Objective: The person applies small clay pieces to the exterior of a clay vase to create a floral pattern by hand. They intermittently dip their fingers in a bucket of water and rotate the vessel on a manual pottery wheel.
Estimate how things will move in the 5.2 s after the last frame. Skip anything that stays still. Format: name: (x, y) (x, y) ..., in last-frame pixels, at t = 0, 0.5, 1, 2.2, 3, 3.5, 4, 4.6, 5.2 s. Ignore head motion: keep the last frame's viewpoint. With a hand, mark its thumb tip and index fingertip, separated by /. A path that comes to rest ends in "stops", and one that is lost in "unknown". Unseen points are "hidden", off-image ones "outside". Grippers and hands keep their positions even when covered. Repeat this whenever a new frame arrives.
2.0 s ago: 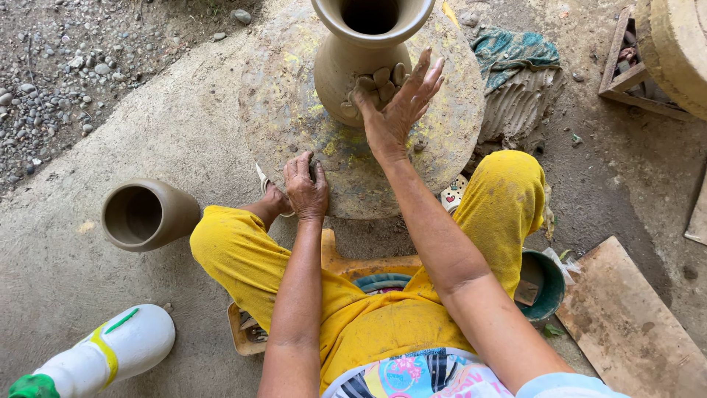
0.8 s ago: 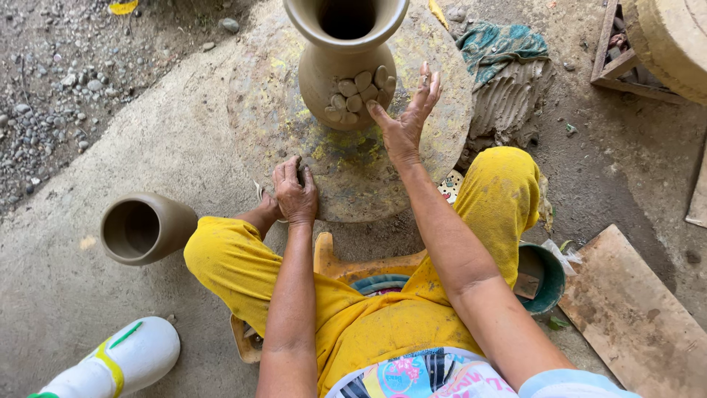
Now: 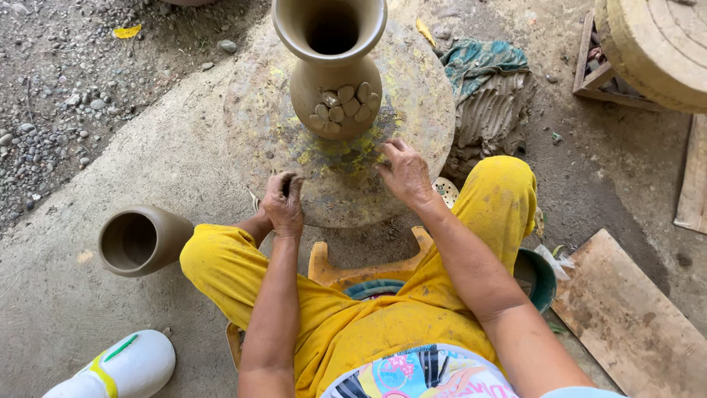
small clay piece: (287, 187) (327, 179) (326, 113) (323, 97) hidden hidden hidden hidden hidden
small clay petal: hidden (355, 161) (373, 140) (379, 133) (371, 114) (351, 95) (353, 92) hidden hidden
left hand: (299, 179)/(292, 174) (331, 175)/(329, 165) (335, 120)/(326, 108) (332, 104)/(320, 92) (293, 155)/(261, 144) (302, 156)/(269, 151) (291, 164)/(264, 152) (298, 157)/(264, 150) (300, 171)/(281, 152)
right hand: (378, 166)/(380, 148) (358, 170)/(352, 158) (376, 152)/(371, 136) (379, 142)/(376, 128) (366, 122)/(370, 112) (347, 100)/(352, 88) (349, 95)/(358, 80) (343, 93)/(393, 48) (390, 97)/(398, 78)

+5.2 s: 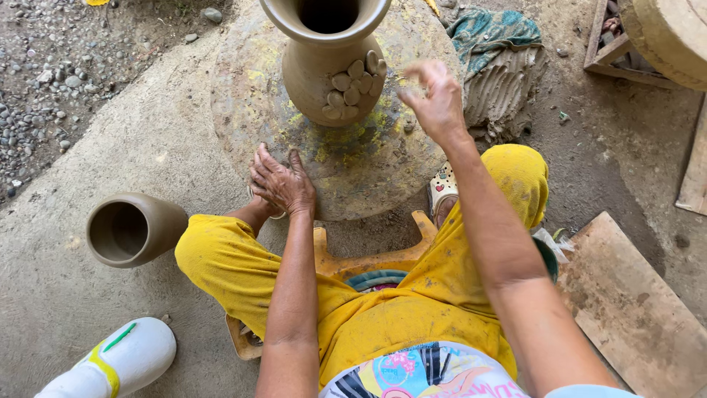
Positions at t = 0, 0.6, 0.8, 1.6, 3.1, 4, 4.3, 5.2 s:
small lump of clay: hidden hidden hidden (348, 198) (334, 199) stops
left hand: (300, 168)/(280, 148) (347, 194)/(331, 170) (360, 204)/(355, 181) (356, 199)/(348, 188) (346, 197)/(342, 185) (346, 196)/(342, 185) (347, 197)/(342, 185) (342, 197)/(351, 191)
right hand: (397, 93)/(405, 73) (409, 138)/(400, 137) (370, 179)/(365, 170) (358, 189)/(358, 182) (383, 155)/(383, 138) (380, 158)/(381, 140) (378, 164)/(377, 146) (349, 206)/(342, 192)

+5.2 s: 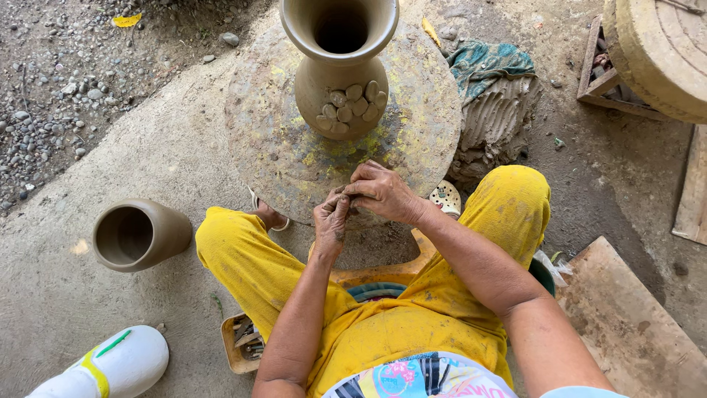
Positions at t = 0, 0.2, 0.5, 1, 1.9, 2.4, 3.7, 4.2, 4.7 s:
small clay petal: (347, 193) (347, 184) (395, 115) (384, 100) (382, 100) stops
small lump of clay: (340, 202) (338, 196) (311, 184) (317, 188) (318, 188) (320, 187) (321, 187) (316, 186) (336, 193)
left hand: (346, 197)/(355, 192) (336, 191)/(344, 184) (319, 180)/(313, 172) (322, 181)/(316, 172) (324, 182)/(318, 173) (326, 182)/(320, 173) (327, 182)/(322, 173) (326, 184)/(315, 171) (347, 189)/(341, 174)
right hand: (354, 204)/(347, 190) (352, 186)/(351, 183) (394, 120)/(393, 111) (383, 106)/(383, 95) (380, 103)/(380, 97) (376, 103)/(377, 96) (378, 118)/(388, 96) (404, 162)/(392, 153) (392, 164)/(385, 159)

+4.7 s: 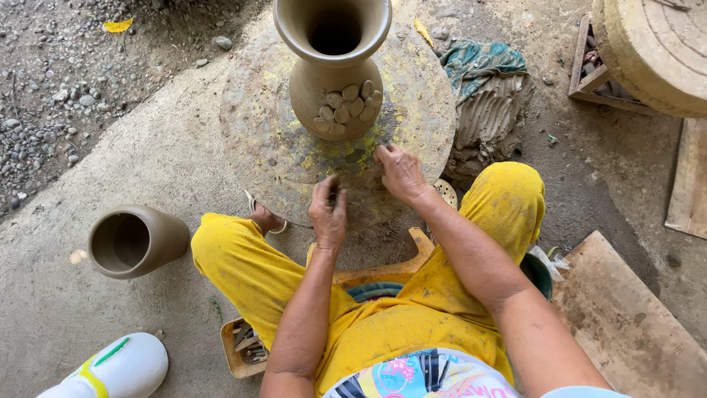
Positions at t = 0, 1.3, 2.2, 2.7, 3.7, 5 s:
small lump of clay: (334, 193) (337, 192) (347, 195) (349, 195) (347, 190) (344, 198)
left hand: (345, 189)/(339, 175) (343, 188)/(341, 176) (350, 192)/(352, 182) (350, 192)/(354, 190) (350, 192)/(351, 183) (356, 196)/(356, 190)
right hand: (389, 164)/(382, 159) (374, 179)/(372, 163) (375, 180)/(375, 165) (361, 198)/(355, 188) (378, 170)/(379, 167) (398, 156)/(390, 152)

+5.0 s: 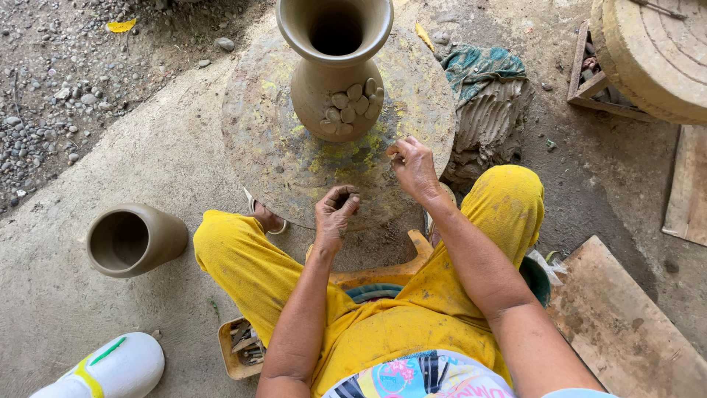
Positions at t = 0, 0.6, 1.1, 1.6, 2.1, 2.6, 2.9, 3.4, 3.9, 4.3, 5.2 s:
small lump of clay: (344, 199) (345, 198) (343, 205) (335, 184) (324, 155) (327, 128) (331, 123) (335, 121) hidden hidden hidden
left hand: (355, 197)/(356, 191) (356, 198)/(353, 184) (364, 209)/(355, 196) (343, 183)/(347, 182) (333, 156)/(328, 143) (338, 130)/(326, 119) (338, 128)/(331, 118) (338, 124)/(331, 113) (302, 161)/(271, 145) (314, 157)/(281, 147) (311, 156)/(275, 147)
right hand: (398, 158)/(389, 153) (495, 119)/(486, 91) (422, 165)/(416, 147) (421, 163)/(418, 149) (414, 166)/(415, 149) (410, 168)/(412, 145) (410, 168)/(411, 146) (411, 169)/(412, 147) (372, 131)/(436, 78) (338, 118)/(406, 70) (467, 127)/(484, 117)

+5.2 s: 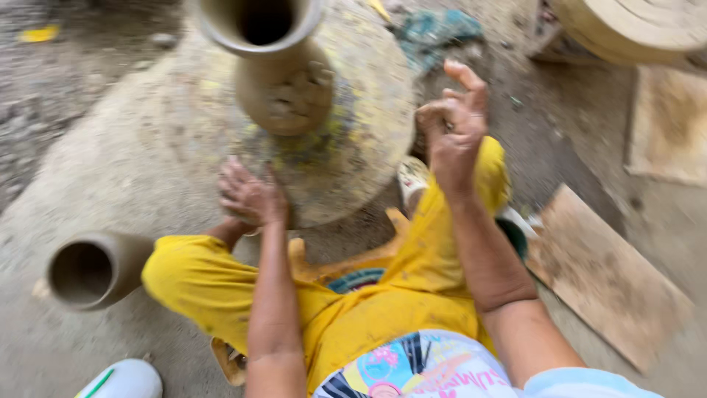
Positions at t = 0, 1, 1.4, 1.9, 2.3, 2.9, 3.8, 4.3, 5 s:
left hand: (270, 160)/(230, 157) (261, 168)/(223, 156) (261, 170)/(224, 158) (266, 183)/(236, 165) (268, 179)/(236, 163) (273, 200)/(258, 176) (272, 178)/(240, 167) (277, 176)/(245, 166) (280, 177)/(248, 167)
right hand: (417, 108)/(433, 95) (549, 163)/(548, 173) (335, 88)/(333, 78) (322, 81)/(320, 69) (327, 80)/(325, 64) (333, 108)/(322, 78) (318, 120)/(305, 90) (289, 116)/(333, 72) (292, 116)/(306, 112)

